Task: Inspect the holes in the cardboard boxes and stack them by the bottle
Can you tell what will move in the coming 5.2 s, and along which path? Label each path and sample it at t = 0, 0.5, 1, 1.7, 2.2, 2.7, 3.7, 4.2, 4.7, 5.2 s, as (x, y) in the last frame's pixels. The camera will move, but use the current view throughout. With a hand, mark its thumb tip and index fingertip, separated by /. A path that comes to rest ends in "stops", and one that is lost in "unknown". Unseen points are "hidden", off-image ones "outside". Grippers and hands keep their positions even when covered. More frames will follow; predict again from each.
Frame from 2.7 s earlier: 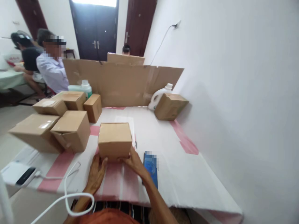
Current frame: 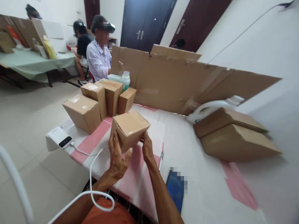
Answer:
taped cardboard box with torn corner: (130, 129) (144, 143) (142, 143) (132, 148) (138, 153) (141, 172) (139, 179) outside outside outside
left hand: (129, 147)/(115, 131) (139, 167)/(141, 149) (137, 170)/(130, 146) (120, 158)/(119, 140) (124, 172)/(123, 147) (133, 163)/(132, 148) (123, 204)/(120, 176) (123, 202)/(133, 195) (126, 201)/(132, 198) (127, 209)/(135, 193)
right hand: (146, 131)/(136, 131) (161, 150)/(149, 150) (160, 166)/(149, 154) (156, 146)/(149, 135) (164, 156)/(154, 141) (172, 179)/(159, 162) (174, 199)/(149, 176) outside/(138, 217) (135, 208)/(124, 198) (158, 177)/(160, 182)

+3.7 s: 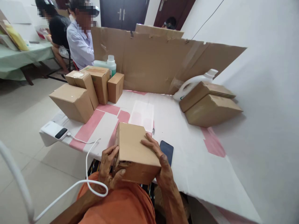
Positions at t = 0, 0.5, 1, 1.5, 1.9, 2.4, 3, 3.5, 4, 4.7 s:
taped cardboard box with torn corner: (136, 152) (131, 203) (125, 201) (135, 199) (136, 196) (136, 187) (139, 197) (139, 196) (137, 197) (137, 199)
black and clear pen: (153, 132) (153, 132) (153, 132) (153, 132) (152, 138) (172, 145) (185, 197) hidden (158, 138) (164, 147)
left hand: (123, 169)/(118, 148) (122, 162)/(129, 156) (124, 163)/(129, 160) (126, 168)/(131, 157) (127, 180)/(131, 154) (131, 165)/(135, 147) (136, 175)/(144, 156) (136, 174)/(143, 156) (134, 171)/(141, 156) (134, 170)/(140, 156)
right hand: (161, 153)/(143, 143) (149, 180)/(136, 174) (132, 166)/(124, 163) (151, 147)/(153, 151) (149, 146)/(150, 149) (156, 138)/(156, 142) (152, 162)/(152, 166) (168, 168)/(168, 174) (150, 143)/(151, 144) (164, 158)/(161, 160)

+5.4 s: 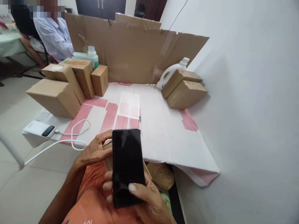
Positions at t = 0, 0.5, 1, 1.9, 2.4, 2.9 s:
taped cardboard box with torn corner: (109, 161) (108, 163) (121, 166) (125, 163) (130, 135) (121, 122)
smartphone: (128, 167) (144, 160) (157, 154) (146, 133) (146, 136) (146, 140)
left hand: (119, 146)/(125, 139) (118, 147)/(125, 137) (120, 148)/(124, 135) (101, 136)/(116, 132) (109, 140)/(114, 133) (103, 115)/(109, 115)

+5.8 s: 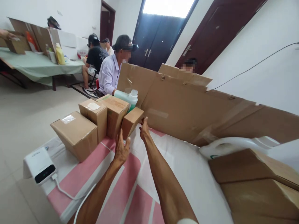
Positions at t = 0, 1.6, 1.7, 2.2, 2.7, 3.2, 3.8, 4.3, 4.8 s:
small cardboard box with scorched hole: (132, 122) outside outside (155, 206) outside outside outside outside outside
left hand: (129, 137)/(123, 129) outside outside (130, 177)/(129, 161) outside/(112, 205) outside/(117, 214) outside/(120, 214) outside/(118, 212) outside/(115, 207)
right hand: (147, 116)/(140, 114) outside outside (190, 207)/(163, 183) outside outside outside outside outside

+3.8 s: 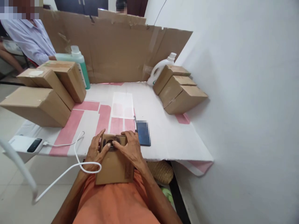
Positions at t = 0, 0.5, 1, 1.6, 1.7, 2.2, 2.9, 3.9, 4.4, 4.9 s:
small cardboard box with scorched hole: (114, 159) (117, 161) (116, 157) (119, 153) (119, 153) (119, 154) (119, 155) (115, 135) stops
smartphone: (143, 133) (143, 133) (143, 133) (143, 133) (143, 133) (143, 133) (143, 133) (143, 133) (143, 131) (116, 138)
black and clear pen: (135, 124) (136, 124) (136, 121) (129, 140) (127, 140) (125, 141) (130, 104) (125, 114) stops
left hand: (109, 143)/(104, 130) (109, 144)/(103, 131) (111, 149)/(101, 131) (117, 146)/(106, 130) (117, 146)/(106, 130) (117, 147)/(107, 130) (115, 148)/(105, 131) (108, 131)/(95, 120) (108, 134)/(101, 122) (109, 137)/(101, 122)
right hand: (113, 142)/(119, 137) (135, 131)/(134, 132) (134, 123)/(137, 125) (125, 137)/(121, 135) (123, 138)/(119, 137) (121, 140)/(119, 142) (128, 106)/(127, 110) (137, 137)/(146, 134) (139, 131)/(136, 129) (127, 132)/(112, 138)

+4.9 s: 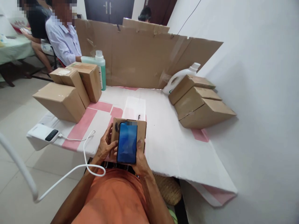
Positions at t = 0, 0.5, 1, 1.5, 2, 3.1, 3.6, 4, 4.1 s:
small cardboard box with scorched hole: (129, 138) (132, 138) (120, 137) (119, 146) (129, 136) (215, 125) (181, 123) stops
large cardboard box: (60, 102) (60, 102) (60, 102) (60, 102) (60, 102) (60, 102) (60, 102) (68, 103) (74, 103)
smartphone: (127, 142) (155, 138) (152, 142) stops
left hand: (119, 140)/(113, 123) (114, 134)/(108, 125) (106, 132)/(107, 128) (102, 153)/(105, 137) (111, 154)/(106, 138) (196, 128)/(186, 119) (60, 93)/(38, 93) (41, 102)/(45, 100) (54, 103)/(55, 99)
right hand: (139, 138)/(122, 141) (164, 133)/(152, 140) (155, 138)/(156, 140) (142, 148)/(141, 142) (131, 146)/(136, 136) (197, 137)/(200, 139) (135, 120)/(135, 119) (86, 125)/(90, 113) (84, 122)/(90, 110)

